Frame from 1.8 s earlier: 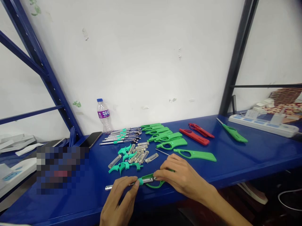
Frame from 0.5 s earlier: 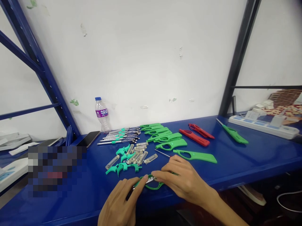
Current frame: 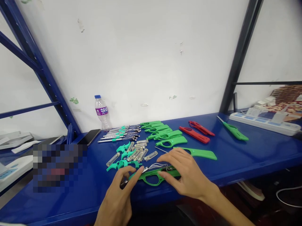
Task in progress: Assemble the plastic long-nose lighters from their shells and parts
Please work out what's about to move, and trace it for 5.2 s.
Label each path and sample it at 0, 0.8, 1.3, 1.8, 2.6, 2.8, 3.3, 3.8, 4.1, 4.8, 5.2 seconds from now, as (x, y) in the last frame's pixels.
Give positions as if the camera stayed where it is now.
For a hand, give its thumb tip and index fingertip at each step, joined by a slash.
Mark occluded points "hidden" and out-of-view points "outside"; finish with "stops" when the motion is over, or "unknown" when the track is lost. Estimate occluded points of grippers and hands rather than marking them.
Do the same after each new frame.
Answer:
metal nozzle tube with teal collar and wires: (128, 179) (126, 179) (127, 179) (128, 180) (129, 180) (128, 181) (126, 181) (127, 180) (128, 181) (127, 182) (118, 185)
left hand: (125, 184)/(143, 170) (130, 179)/(134, 170) (131, 179)/(135, 170) (128, 180)/(135, 175) (128, 181)/(135, 178) (127, 181)/(136, 175) (129, 181)/(135, 176) (129, 181)/(136, 175) (131, 182)/(138, 177) (130, 182)/(138, 175) (130, 162)/(136, 161)
right hand: (158, 173)/(157, 163) (158, 170)/(156, 167) (159, 171)/(155, 166) (158, 173)/(156, 171) (156, 176)/(156, 172) (157, 173)/(159, 167) (166, 175)/(164, 174) (167, 175)/(163, 177) (166, 176)/(163, 177) (164, 175)/(163, 178) (163, 175)/(164, 177)

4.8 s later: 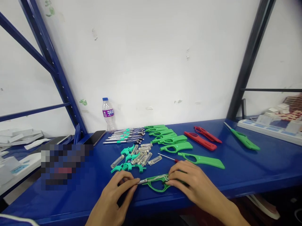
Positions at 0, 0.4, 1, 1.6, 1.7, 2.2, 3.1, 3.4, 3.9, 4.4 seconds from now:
metal nozzle tube with teal collar and wires: (132, 185) (124, 186) stops
teal plastic trigger: (140, 167) (140, 167) (144, 167) (161, 180) (161, 181) (162, 179) stops
left hand: (135, 186)/(142, 179) (135, 165)/(141, 164) (137, 164)/(143, 167) (150, 177)/(159, 176) (151, 176)/(158, 179) (149, 176)/(160, 176) (147, 175)/(160, 174) (147, 176)/(160, 174) (146, 175)/(159, 176) (150, 178)/(161, 175)

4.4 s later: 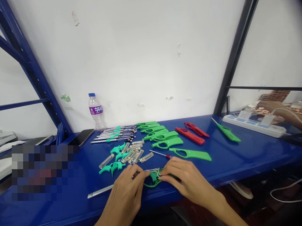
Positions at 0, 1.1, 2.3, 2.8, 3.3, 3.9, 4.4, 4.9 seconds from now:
metal nozzle tube with teal collar and wires: (111, 187) (111, 187) (111, 187) (111, 187) (119, 183) (120, 182) stops
left hand: (141, 176)/(152, 173) (148, 184)/(156, 173) (146, 181)/(155, 172) (147, 181)/(154, 175) (128, 176)/(133, 173) (130, 175)/(138, 176) (127, 175)/(136, 175) (130, 175)/(139, 175)
right hand: (160, 177)/(161, 179) (164, 176)/(160, 179) (160, 177)/(163, 181) (162, 178)/(164, 185) (163, 176)/(162, 182) stops

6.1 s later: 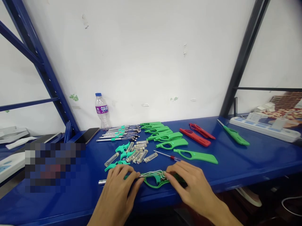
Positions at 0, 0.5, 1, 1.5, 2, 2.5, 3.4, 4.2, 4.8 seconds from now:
open green lighter shell half: (161, 180) (162, 182) (162, 182) (162, 182) (161, 183) (162, 182) (167, 179) (164, 179) (164, 179)
metal nozzle tube with teal collar and wires: (126, 177) (124, 183) (123, 185) (123, 185) (123, 184) (124, 185) (128, 185) (130, 186) (130, 186)
clear plastic fuel tank: (151, 158) (151, 158) (151, 158) (151, 158) (151, 158) (151, 158) (151, 158) (154, 143) (166, 131)
left hand: (141, 177)/(141, 178) (143, 178)/(153, 174) (144, 181)/(154, 173) (144, 181)/(154, 174) (144, 181)/(154, 172) (145, 181)/(154, 174) (143, 182)/(152, 172) (133, 160)/(139, 163) (134, 160)/(138, 165)
right hand: (167, 173)/(166, 176) (168, 174)/(158, 174) (171, 172)/(161, 176) (173, 175)/(158, 176) (170, 179)/(155, 175) (169, 177)/(157, 174) (188, 156)/(184, 154) (160, 143)/(157, 145) (169, 132)/(166, 132)

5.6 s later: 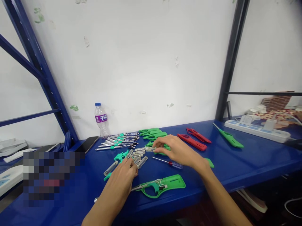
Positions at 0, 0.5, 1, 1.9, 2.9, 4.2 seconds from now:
clear plastic fuel tank: hidden (137, 160) (135, 157) (143, 153) (144, 152) (139, 154)
left hand: (132, 170)/(136, 175) (131, 169)/(138, 173) (133, 158)/(137, 159) (138, 153)/(137, 155) (140, 152)/(138, 155) unknown
right hand: (154, 149)/(152, 150) (153, 151)/(151, 151) (151, 153)/(145, 143) (146, 155)/(144, 152) (146, 152)/(143, 149) (155, 151)/(142, 152)

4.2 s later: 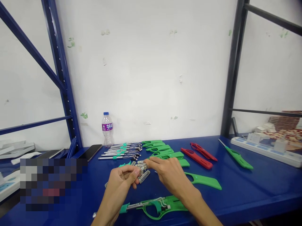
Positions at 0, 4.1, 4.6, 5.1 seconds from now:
clear plastic fuel tank: (143, 167) (178, 182) (176, 192) (177, 193)
right hand: (159, 165)/(145, 165) (175, 184)/(180, 181) (173, 197)/(167, 188) (173, 197)/(169, 190)

